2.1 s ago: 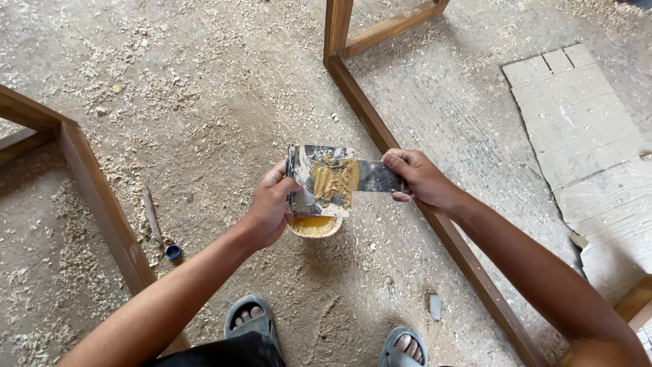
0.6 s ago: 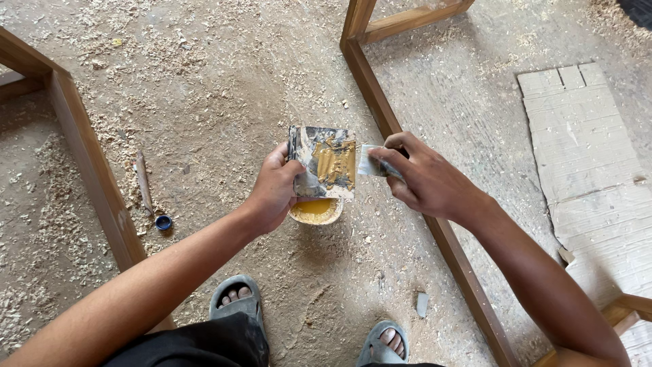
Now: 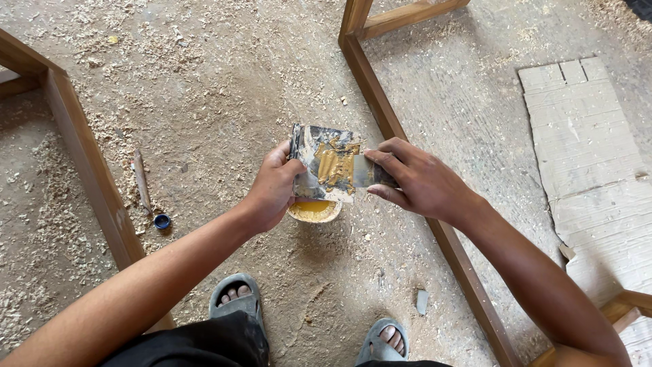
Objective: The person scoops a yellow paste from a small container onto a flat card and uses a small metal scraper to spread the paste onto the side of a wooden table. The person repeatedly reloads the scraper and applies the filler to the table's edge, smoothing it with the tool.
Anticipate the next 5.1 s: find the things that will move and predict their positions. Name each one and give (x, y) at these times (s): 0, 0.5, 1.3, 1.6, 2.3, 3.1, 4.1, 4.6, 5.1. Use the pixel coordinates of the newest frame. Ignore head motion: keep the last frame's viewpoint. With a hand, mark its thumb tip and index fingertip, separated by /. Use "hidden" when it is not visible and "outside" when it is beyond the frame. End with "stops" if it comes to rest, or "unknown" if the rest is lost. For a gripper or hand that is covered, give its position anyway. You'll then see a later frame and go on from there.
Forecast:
flat card smeared with yellow filler: (325, 163) (321, 165) (297, 68) outside outside outside outside outside outside
small metal scraper: (375, 171) (381, 175) (381, 55) outside hidden hidden hidden hidden hidden
left hand: (306, 161)/(315, 150) (300, 163)/(310, 154) (280, 62)/(285, 38) outside outside outside outside outside outside/(422, 0)
right hand: (369, 193)/(368, 152) (377, 191)/(378, 160) (409, 17)/(350, 45) outside unknown

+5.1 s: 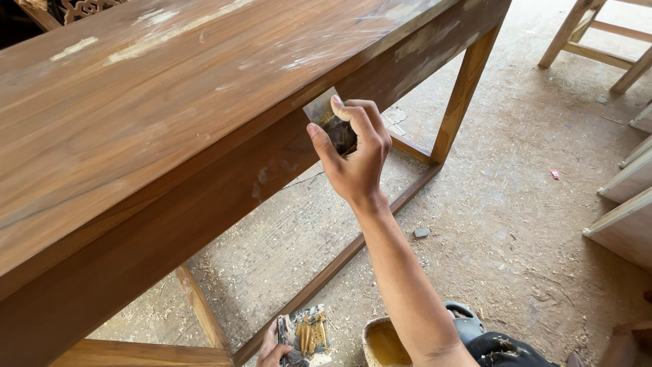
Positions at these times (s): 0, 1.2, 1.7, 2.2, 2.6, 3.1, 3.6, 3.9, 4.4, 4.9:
small metal scraper: (330, 120) (339, 111) (341, 119) (324, 139) (309, 142) (315, 143) (310, 150) (307, 139) (307, 141) (308, 148)
left hand: (292, 336)/(288, 301) (290, 333)/(288, 301) (288, 335)/(284, 305) (291, 333)/(283, 304) (289, 337)/(281, 311) (290, 339)/(283, 312) (288, 336)/(281, 311) (289, 330)/(282, 305) (286, 339)/(279, 314) (284, 338)/(277, 314)
right hand: (314, 124)/(331, 107) (320, 113)/(337, 101) (323, 119)/(340, 104) (307, 142)/(325, 127) (293, 144)/(311, 129) (297, 146)/(315, 130) (293, 150)/(307, 133) (291, 144)/(306, 129) (290, 146)/(306, 130) (292, 153)/(308, 139)

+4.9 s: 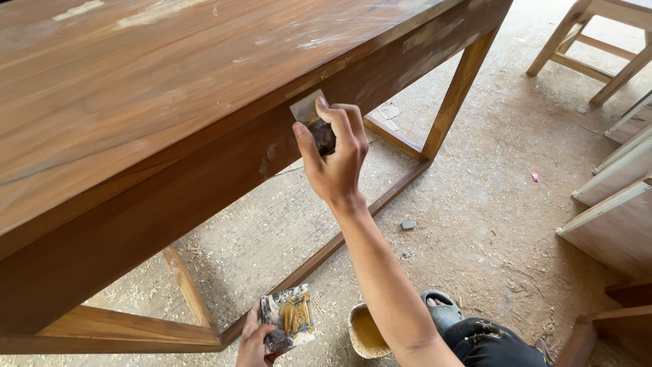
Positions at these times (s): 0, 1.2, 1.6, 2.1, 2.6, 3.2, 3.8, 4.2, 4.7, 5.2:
flat card smeared with yellow filler: (288, 318) (290, 316) (283, 318) (279, 323) (280, 322) (281, 321) (278, 329) stops
small metal scraper: (315, 121) (309, 148) (184, 199) (183, 210) (187, 211) (177, 213) (181, 219) (181, 219) (181, 218) (183, 211)
left hand: (272, 321)/(265, 298) (274, 322)/(264, 299) (268, 325)/(255, 301) (263, 333)/(253, 304) (263, 331)/(251, 307) (264, 330)/(254, 304) (258, 338)/(249, 309) stops
right hand: (298, 125)/(315, 112) (289, 152)/(305, 138) (158, 209)/(189, 178) (155, 217)/(186, 189) (162, 218)/(190, 192) (153, 220)/(181, 197) (157, 227)/(185, 202) (155, 225)/(182, 199) (153, 224)/(183, 199) (156, 220)/(184, 196)

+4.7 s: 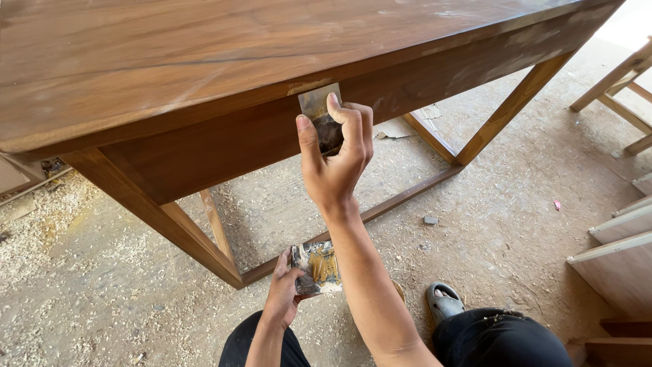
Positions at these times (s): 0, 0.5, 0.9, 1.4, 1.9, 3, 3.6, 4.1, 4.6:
small metal scraper: (322, 118) (325, 113) (319, 119) (292, 125) (322, 111) (276, 136) (286, 136) (283, 130) (279, 130)
right hand: (301, 117)/(326, 103) (304, 113)/(327, 101) (298, 118)/(321, 104) (269, 126)/(296, 110) (303, 111)/(324, 100) (252, 132)/(275, 119) (262, 137)/(288, 122) (260, 132)/(285, 118) (255, 132)/(280, 117)

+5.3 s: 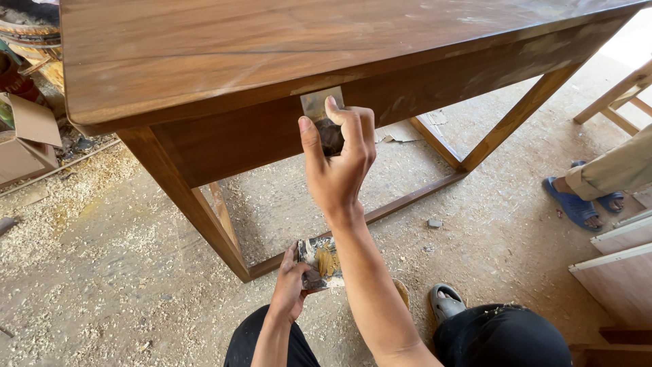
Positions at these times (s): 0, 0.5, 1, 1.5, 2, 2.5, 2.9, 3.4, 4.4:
small metal scraper: (324, 120) (327, 114) (323, 114) (322, 119) (318, 124) (319, 115) (332, 115) (342, 111) (310, 132)
right hand: (305, 118)/(326, 108) (306, 113)/(327, 100) (301, 113)/(323, 102) (303, 119)/(321, 107) (296, 123)/(319, 110) (297, 116)/(317, 106) (312, 115)/(333, 104) (324, 109)/(345, 101) (289, 131)/(310, 118)

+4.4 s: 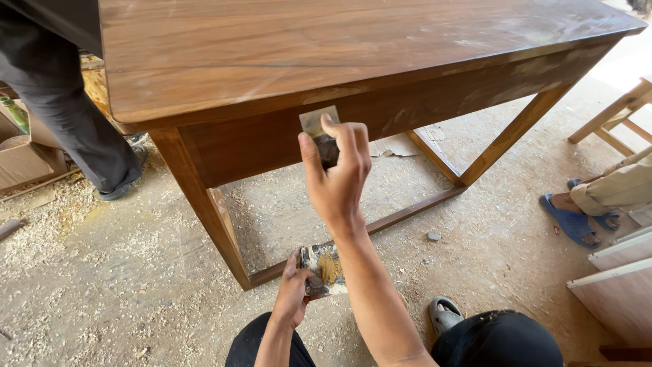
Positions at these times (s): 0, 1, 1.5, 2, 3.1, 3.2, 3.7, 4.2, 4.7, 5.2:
small metal scraper: (322, 136) (325, 118) (320, 119) (316, 125) (325, 120) (324, 127) (331, 129) (299, 122) (284, 125) (324, 201)
right hand: (303, 134)/(322, 123) (305, 117)/(324, 105) (301, 118)/(320, 106) (295, 125)/(314, 114) (305, 117)/(324, 106) (303, 125)/(321, 114) (312, 127)/(329, 117) (279, 128)/(300, 115) (262, 125)/(284, 112) (309, 215)/(304, 194)

